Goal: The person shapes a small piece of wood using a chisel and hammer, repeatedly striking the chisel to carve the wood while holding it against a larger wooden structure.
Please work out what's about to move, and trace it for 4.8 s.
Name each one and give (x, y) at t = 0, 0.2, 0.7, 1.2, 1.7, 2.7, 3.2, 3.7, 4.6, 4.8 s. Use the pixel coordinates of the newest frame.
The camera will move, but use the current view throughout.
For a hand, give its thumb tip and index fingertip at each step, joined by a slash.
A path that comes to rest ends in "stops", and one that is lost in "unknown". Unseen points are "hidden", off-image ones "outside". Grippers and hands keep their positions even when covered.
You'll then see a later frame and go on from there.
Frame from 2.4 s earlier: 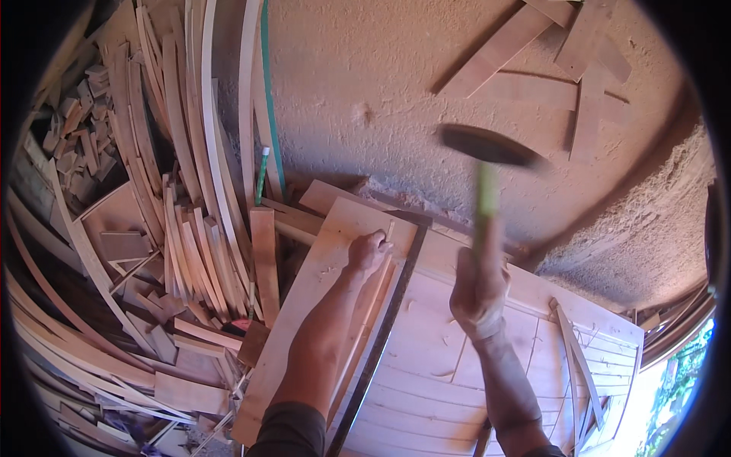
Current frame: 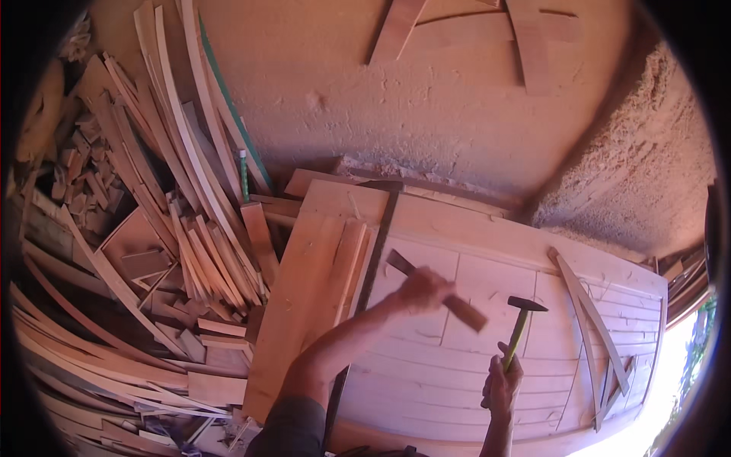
green-handled hammer: (517, 331) (488, 330) (508, 278) (501, 260) (395, 227) (200, 219) (245, 186) (273, 141) (480, 333) (465, 340)
wooden-handled chisel: (434, 290) (417, 234) (414, 222) (413, 226) (308, 232) (308, 224) (307, 202) (315, 195) (400, 279) (418, 336)
left hand: (447, 301)/(447, 299) (430, 241)/(425, 231) (430, 228)/(423, 219) (420, 223)/(417, 213) (308, 219)/(297, 224) (318, 208)/(303, 213) (315, 192)/(308, 192) (320, 186)/(313, 185) (406, 277)/(407, 272) (428, 336)/(430, 332)
right hand: (495, 361)/(495, 353) (478, 355)/(477, 345) (502, 297)/(512, 285) (492, 279)/(504, 263) (403, 264)/(407, 230) (232, 219)/(207, 217) (262, 178)/(241, 183) (289, 146)/(279, 137) (474, 351)/(471, 345) (487, 350)/(474, 339)

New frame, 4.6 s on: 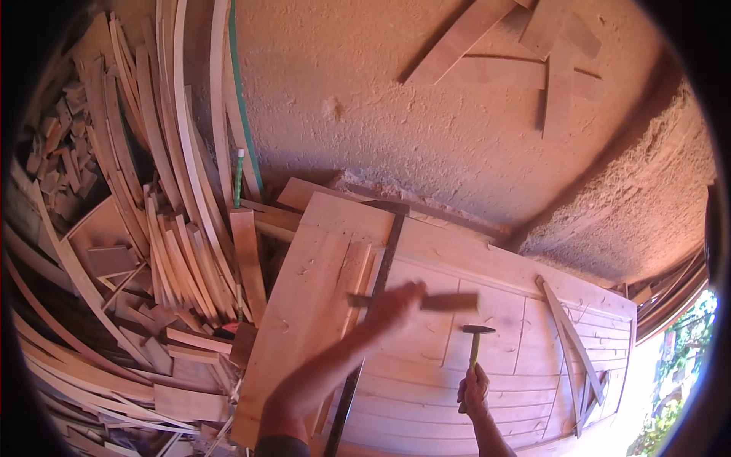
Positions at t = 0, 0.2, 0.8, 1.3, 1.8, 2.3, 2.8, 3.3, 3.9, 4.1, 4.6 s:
wooden-handled chisel: (411, 302) (426, 357) (455, 423) (535, 412) (491, 455) (486, 456) (496, 451) (503, 446) (511, 453) (602, 367) (501, 454)
thin wooden peg stick: hidden hidden (477, 394) (485, 406) (496, 425) (519, 407) (537, 399) (533, 397) (540, 402) (538, 398) (535, 388)
left hand: (416, 300)/(418, 295) (435, 357)/(438, 354) (443, 427)/(457, 408) outside (488, 455)/(495, 438) (509, 442)/(521, 416) (513, 443)/(530, 421) (525, 430)/(536, 404) (519, 448)/(533, 425) outside/(500, 431) (520, 427)/(532, 399)
right hand: (468, 369)/(464, 363) (488, 368)/(472, 358) (468, 444)/(447, 435) (506, 456)/(504, 442) outside outside outside outside/(508, 454) outside/(526, 451) (574, 415)/(583, 381) outside

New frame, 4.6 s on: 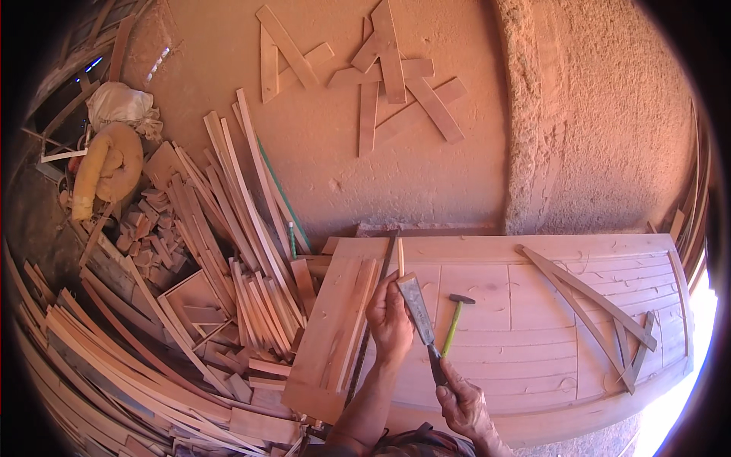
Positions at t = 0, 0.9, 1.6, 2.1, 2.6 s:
wooden-handled chisel: (431, 346) (431, 344) (497, 262) (433, 344) (442, 332)
thin wooden peg stick: (401, 265) (399, 266) (458, 327) (403, 261) (401, 273)
left hand: (392, 286)/(402, 273) (397, 291)/(408, 278) (430, 345)/(429, 324) (396, 289)/(397, 268) (396, 291)/(406, 278)
right hand: (442, 390)/(446, 360) (442, 387)/(447, 358) (493, 305)/(495, 281) (439, 389)/(445, 359) (450, 377)/(454, 349)

